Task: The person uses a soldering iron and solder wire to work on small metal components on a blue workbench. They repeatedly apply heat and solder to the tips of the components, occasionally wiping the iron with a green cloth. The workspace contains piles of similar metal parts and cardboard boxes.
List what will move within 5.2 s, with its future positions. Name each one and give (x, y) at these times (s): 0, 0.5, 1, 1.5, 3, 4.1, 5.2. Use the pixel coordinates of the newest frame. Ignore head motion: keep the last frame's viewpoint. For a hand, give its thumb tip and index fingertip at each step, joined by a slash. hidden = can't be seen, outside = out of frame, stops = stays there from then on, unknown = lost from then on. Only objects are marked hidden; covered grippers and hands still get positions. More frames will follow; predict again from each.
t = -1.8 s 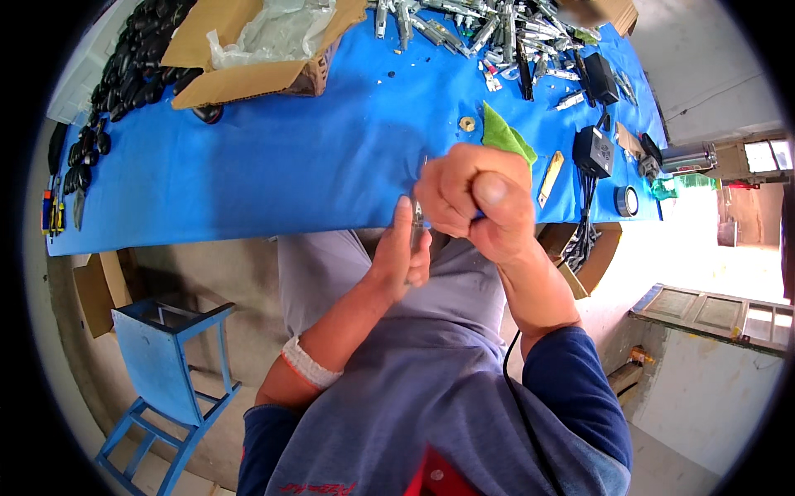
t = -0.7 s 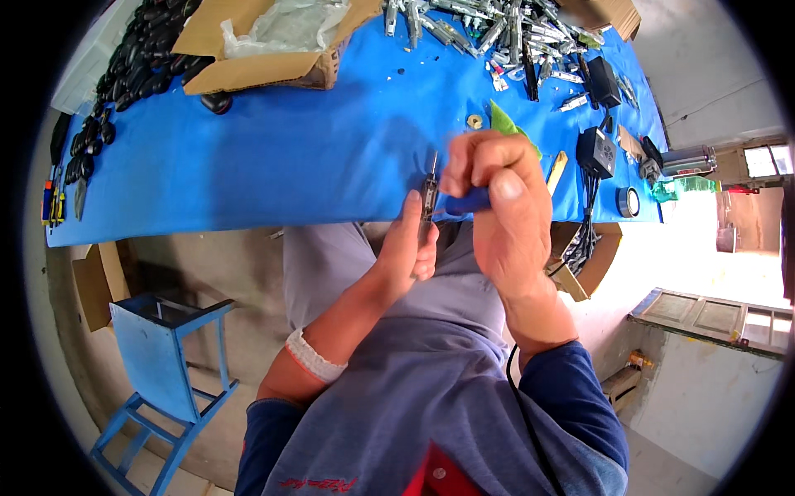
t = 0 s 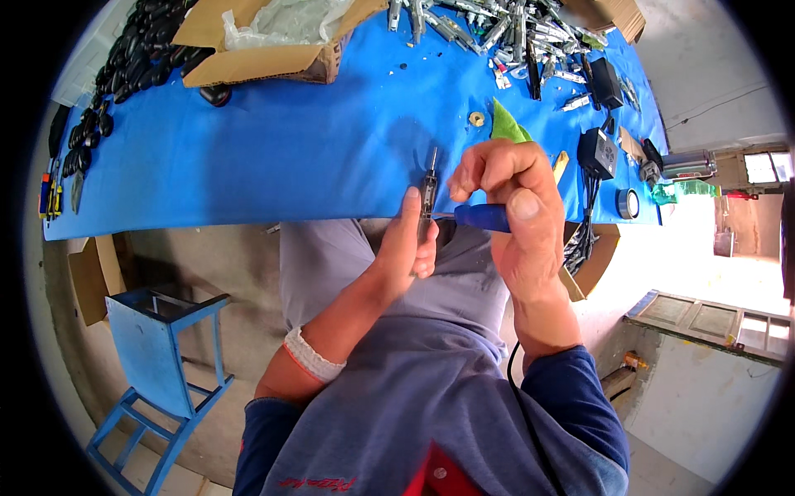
blue-handled screwdriver: (479, 217) (487, 211) (494, 205) (450, 204) (497, 193) (475, 192) (488, 182)
right hand: (538, 188)/(496, 198) (541, 215)/(507, 270) (556, 185)/(506, 200) (547, 219)/(512, 265) (566, 164)/(516, 170) (546, 177)/(497, 180) (560, 163)/(514, 172)

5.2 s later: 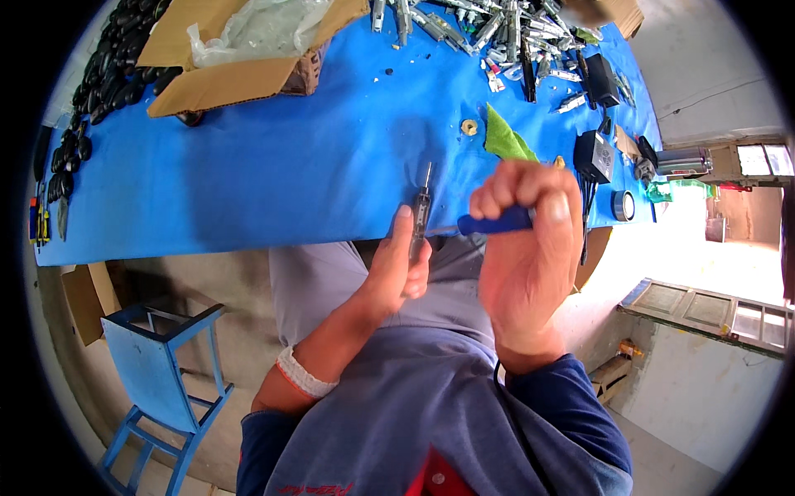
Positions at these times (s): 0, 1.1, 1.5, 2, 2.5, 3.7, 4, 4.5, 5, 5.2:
blue-handled screwdriver: (489, 222) (473, 222) (471, 240) (478, 253) (483, 242) (489, 234) (488, 228) (493, 225) (492, 230) (493, 233)
right hand: (569, 204)/(517, 208) (507, 210)/(484, 195) (474, 253)/(486, 223) (497, 270)/(487, 232) (496, 253)/(506, 212) (511, 233)/(527, 202) (507, 229)/(521, 194) (515, 230)/(533, 195) (513, 234)/(530, 201) (523, 232)/(538, 201)

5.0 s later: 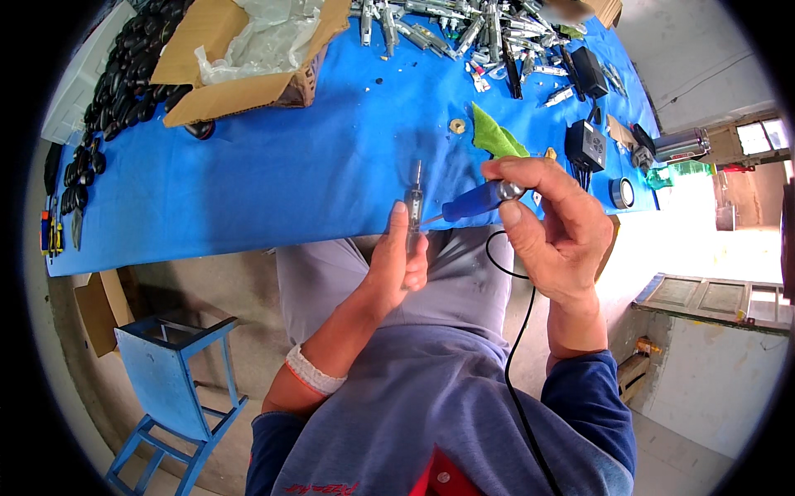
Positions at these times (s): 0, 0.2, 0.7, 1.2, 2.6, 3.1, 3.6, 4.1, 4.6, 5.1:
blue-handled screwdriver: (470, 205) (471, 207) (475, 204) (473, 202) (467, 202) (468, 201) (552, 180) (568, 227) (541, 275) (538, 286)
right hand: (492, 208)/(503, 174) (502, 206)/(510, 173) (503, 200)/(510, 167) (500, 197)/(510, 166) (482, 205)/(491, 168) (490, 201)/(491, 168) (611, 183)/(615, 151) (612, 244)/(627, 231) (557, 294)/(574, 292) (540, 308)/(557, 312)

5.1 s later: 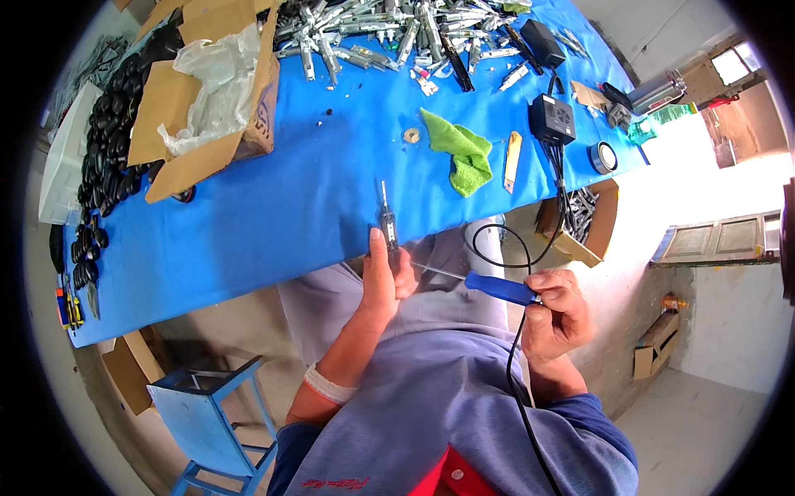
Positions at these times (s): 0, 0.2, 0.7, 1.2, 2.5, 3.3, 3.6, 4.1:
blue-handled screwdriver: (486, 285) (484, 285) (485, 286) (495, 284) (389, 156) stops
black and metal component with protruding pin: (389, 229) (387, 229) (387, 229) (392, 228) (399, 226) (389, 242) (401, 229) (533, 153)
left hand: (368, 230)/(401, 265) (369, 231)/(400, 265) (370, 231)/(401, 263) (374, 230)/(405, 264) (373, 218)/(402, 268) (366, 248)/(394, 280) (375, 242)/(393, 274) (292, 204)/(305, 231)
right hand: (521, 299)/(540, 300) (515, 302)/(535, 303) (506, 307)/(531, 307) (520, 303)/(539, 302) (393, 214)/(387, 209) (381, 238)/(380, 218) (397, 223)/(401, 209) (561, 156)/(586, 147)

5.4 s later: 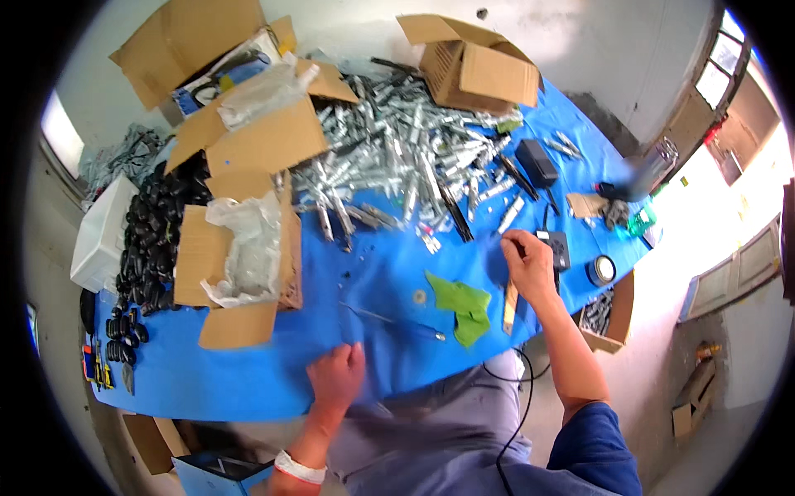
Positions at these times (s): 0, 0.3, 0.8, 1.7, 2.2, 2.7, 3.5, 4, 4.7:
blue-handled screwdriver: (400, 325) (400, 325) (400, 325) (397, 415) (426, 432) hidden hidden (464, 415) (481, 374)
green cloth: (462, 306) (456, 301) (401, 327) (420, 370) (445, 318) (394, 384) (413, 362) (438, 340) (432, 309)
left hand: (357, 344)/(348, 360) (356, 340)/(347, 358) (336, 343)/(337, 364) (400, 382)/(412, 401) (421, 410)/(422, 435) (419, 414)/(423, 427) (417, 400)/(427, 412) (422, 388)/(440, 398) (423, 360)/(434, 379)
right hand: (503, 242)/(503, 237) (466, 305)/(469, 291) (414, 338)/(421, 326) (422, 362)/(412, 359) (479, 295)/(454, 307) (424, 361)/(405, 376) (420, 365)/(410, 375) (449, 345)/(437, 354) (447, 311)/(436, 320)

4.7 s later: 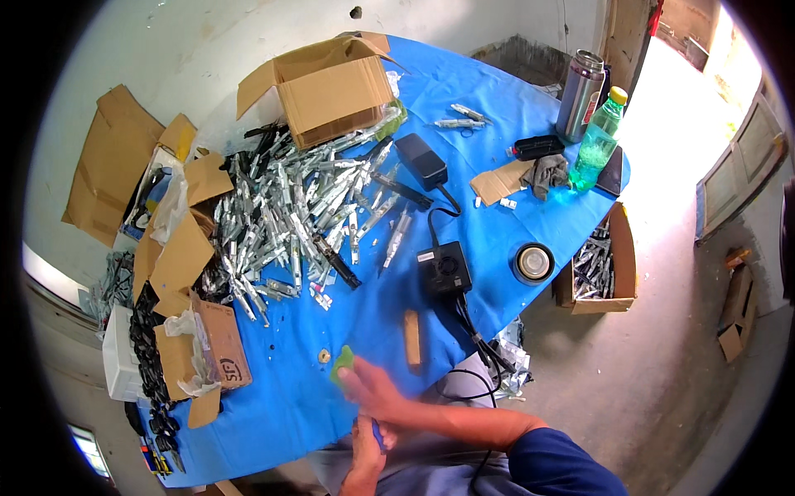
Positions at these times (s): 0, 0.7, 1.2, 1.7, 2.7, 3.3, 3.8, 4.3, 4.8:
blue-handled screwdriver: (376, 429) (379, 429) (383, 424) (288, 408) (311, 402) (315, 403) stops
green cloth: (343, 365) (340, 372) (358, 357) (333, 345) (347, 351) stops
long black and metal component: (337, 263) (337, 263) (337, 263) (337, 263) (342, 238) (343, 233) (347, 233) (355, 213) (363, 214)
left hand: (359, 408)/(378, 421) (359, 412)/(380, 417) (373, 411)/(389, 432) (291, 410)/(316, 432) (315, 399)/(317, 415) (318, 398)/(318, 415) (322, 398)/(320, 414) stops
right hand: (342, 370)/(343, 377) (349, 368)/(344, 376) (369, 347)/(357, 367) (341, 355)/(344, 332) (349, 264)/(353, 259) (350, 259)/(350, 252) (351, 257)/(352, 254) (348, 213)/(356, 217) (380, 179)/(387, 183)

